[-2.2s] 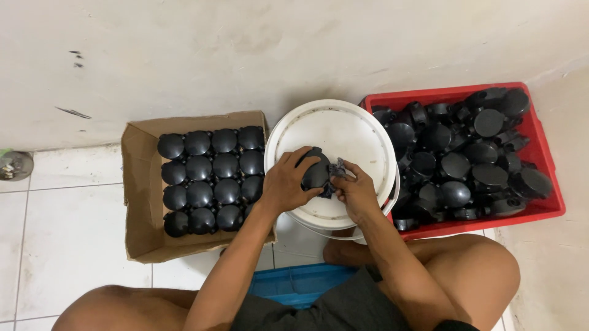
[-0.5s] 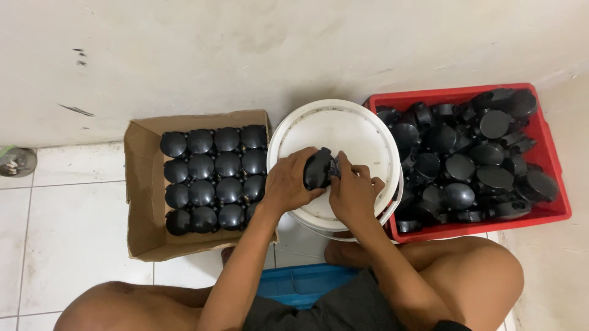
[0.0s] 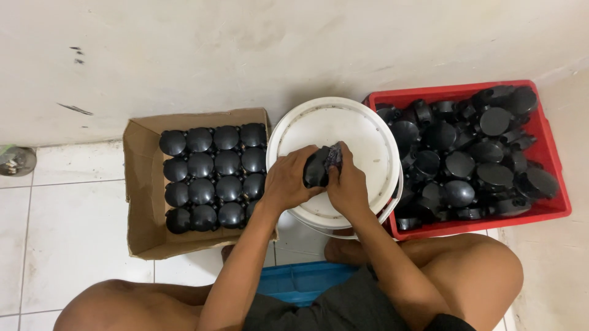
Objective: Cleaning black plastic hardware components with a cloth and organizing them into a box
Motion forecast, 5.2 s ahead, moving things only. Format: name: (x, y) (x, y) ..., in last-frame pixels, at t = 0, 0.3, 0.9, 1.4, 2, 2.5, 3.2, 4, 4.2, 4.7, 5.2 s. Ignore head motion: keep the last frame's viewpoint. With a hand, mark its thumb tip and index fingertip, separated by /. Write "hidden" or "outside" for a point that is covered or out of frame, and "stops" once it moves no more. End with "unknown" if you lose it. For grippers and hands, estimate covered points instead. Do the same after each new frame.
dark blue patterned cloth: (333, 157) (332, 162) (329, 160) (328, 159) (338, 170) (358, 160) (387, 150) (347, 161) (346, 164) (354, 162) (343, 153)
left hand: (327, 187)/(317, 148) (325, 186)/(316, 148) (325, 185)/(317, 147) (324, 186)/(317, 148) (317, 189)/(320, 152) (305, 181)/(327, 163) (322, 185)/(326, 161) (321, 184)/(325, 161) (325, 184)/(325, 160) (324, 172)/(326, 151) (328, 167)/(327, 144)
right hand: (335, 167)/(343, 143) (334, 173)/(341, 148) (329, 171)/(336, 144) (328, 171)/(335, 145) (337, 179)/(338, 159) (368, 156)/(391, 140) (387, 159)/(416, 135) (341, 172)/(349, 145) (335, 171)/(343, 151) (354, 164)/(354, 150) (340, 179)/(340, 150)

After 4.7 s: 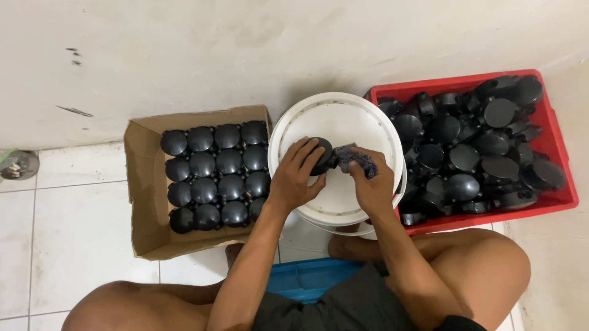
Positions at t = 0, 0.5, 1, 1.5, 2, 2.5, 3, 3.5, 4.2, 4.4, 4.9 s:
dark blue patterned cloth: (354, 160) (343, 152) (343, 150) (345, 147) (345, 146) (336, 167) (347, 154) (348, 149) (340, 143) (330, 161) (326, 155)
left hand: (325, 171)/(325, 149) (328, 167)/(327, 143) (328, 169)/(327, 146) (327, 166)/(326, 143) (327, 166)/(325, 143) (322, 161)/(319, 140) (326, 168)/(318, 142) (331, 171)/(320, 135) stops
right hand: (354, 163)/(354, 148) (341, 178)/(340, 149) (353, 156)/(338, 141) (354, 161)/(344, 139) (353, 162)/(340, 139) (354, 156)/(334, 146) (363, 158)/(347, 137) (327, 176)/(342, 145) (321, 177)/(331, 142) (316, 198)/(317, 165) (311, 195)/(315, 157)

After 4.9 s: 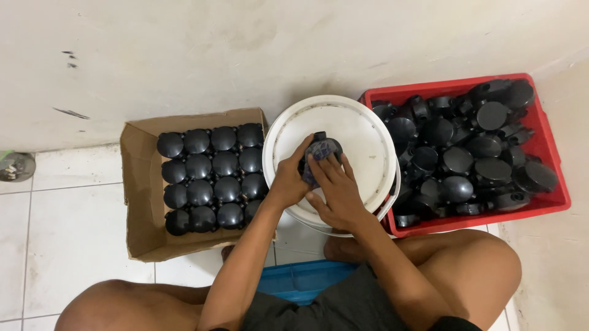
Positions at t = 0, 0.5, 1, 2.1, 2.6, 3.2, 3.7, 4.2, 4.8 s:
black round plastic junction box: (320, 156) (321, 156) (319, 154) (252, 124) (164, 159) (172, 180) (172, 171) stops
dark blue patterned cloth: (319, 155) (355, 150) (353, 151) (350, 158) stops
left hand: (318, 180)/(311, 137) (330, 185)/(311, 137) (330, 177)/(308, 135) (228, 128)/(223, 114) (133, 180)/(127, 151) (171, 191)/(148, 179) (173, 188)/(151, 168) (177, 185)/(153, 163) (163, 180)/(152, 170)
right hand: (304, 193)/(308, 157) (343, 168)/(349, 146) (332, 179)/(337, 154) (265, 147)/(270, 133) (177, 173)/(188, 159) (183, 186)/(185, 179) (179, 187)/(179, 178) (177, 184)/(175, 177) (178, 185)/(175, 172)

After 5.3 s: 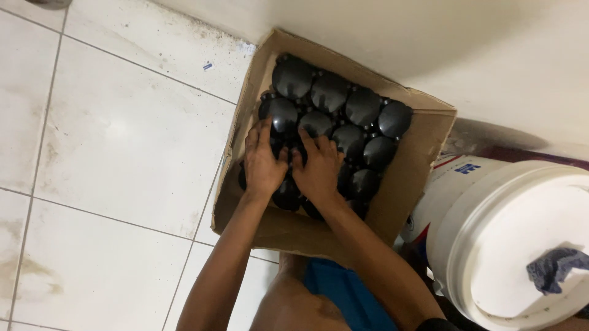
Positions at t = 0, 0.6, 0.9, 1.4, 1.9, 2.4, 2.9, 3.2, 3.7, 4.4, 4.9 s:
dark blue patterned cloth: (557, 268) (557, 268) (557, 268) (557, 268) (557, 268) (557, 268) (557, 268) (557, 268) (557, 268) (548, 268) (542, 267)
black round plastic junction box: hidden outside outside outside outside outside outside outside outside (544, 253) (530, 258)
left hand: (284, 148)/(270, 115) (418, 185)/(466, 131) (587, 252)/outside outside outside outside outside outside outside (554, 275)/(568, 234) (549, 291)/(556, 244)
right hand: (296, 150)/(301, 130) (434, 190)/(472, 152) outside outside outside outside outside outside outside outside outside

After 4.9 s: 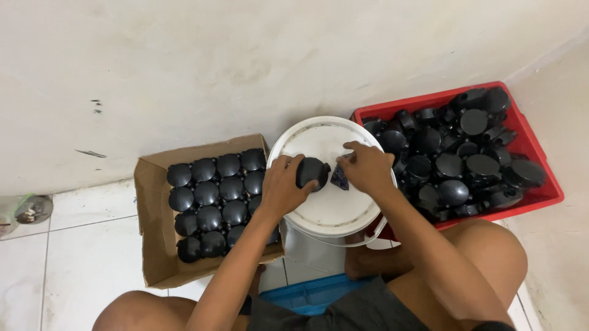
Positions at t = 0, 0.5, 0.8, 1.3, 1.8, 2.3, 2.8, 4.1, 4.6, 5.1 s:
dark blue patterned cloth: (341, 175) (347, 172) (362, 163) (315, 175) (320, 184) (320, 187) (315, 180) (321, 186) (318, 178) (324, 175)
left hand: (315, 181)/(301, 156) (322, 202)/(306, 163) (320, 197)/(306, 162) (308, 197)/(298, 157) (309, 192)/(290, 155) (298, 190)/(290, 155) (308, 190)/(289, 157) (302, 195)/(292, 155) (307, 191)/(294, 155) (315, 194)/(296, 155)
right hand: (341, 158)/(345, 147) (348, 180)/(347, 178) (377, 157)/(373, 154) (325, 187)/(319, 174) (313, 211)/(314, 182) (306, 219)/(309, 189) (298, 216)/(300, 186) (306, 215)/(310, 184) (302, 214)/(299, 185) (314, 193)/(320, 165)

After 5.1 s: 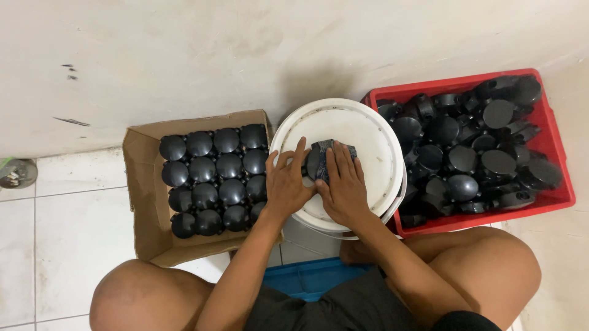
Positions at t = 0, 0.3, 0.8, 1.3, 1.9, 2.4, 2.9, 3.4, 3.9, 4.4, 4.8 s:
dark blue patterned cloth: (329, 159) (329, 159) (328, 149) (328, 149) (340, 150) (340, 166) (337, 170) (340, 174) (348, 172) (344, 164) (344, 165)
left hand: (319, 180)/(302, 138) (312, 181)/(303, 139) (323, 184)/(305, 138) (322, 184)/(307, 139) (323, 182)/(312, 141) (326, 182)/(318, 146) stops
right hand: (318, 179)/(327, 149) (310, 184)/(321, 155) (326, 153)/(330, 147) (330, 160)/(333, 143) (341, 161)/(342, 146) (358, 162)/(360, 145) (345, 165)/(348, 145) (346, 167)/(348, 157) (350, 163)/(365, 142) (344, 172)/(340, 159) (346, 172)/(341, 164)

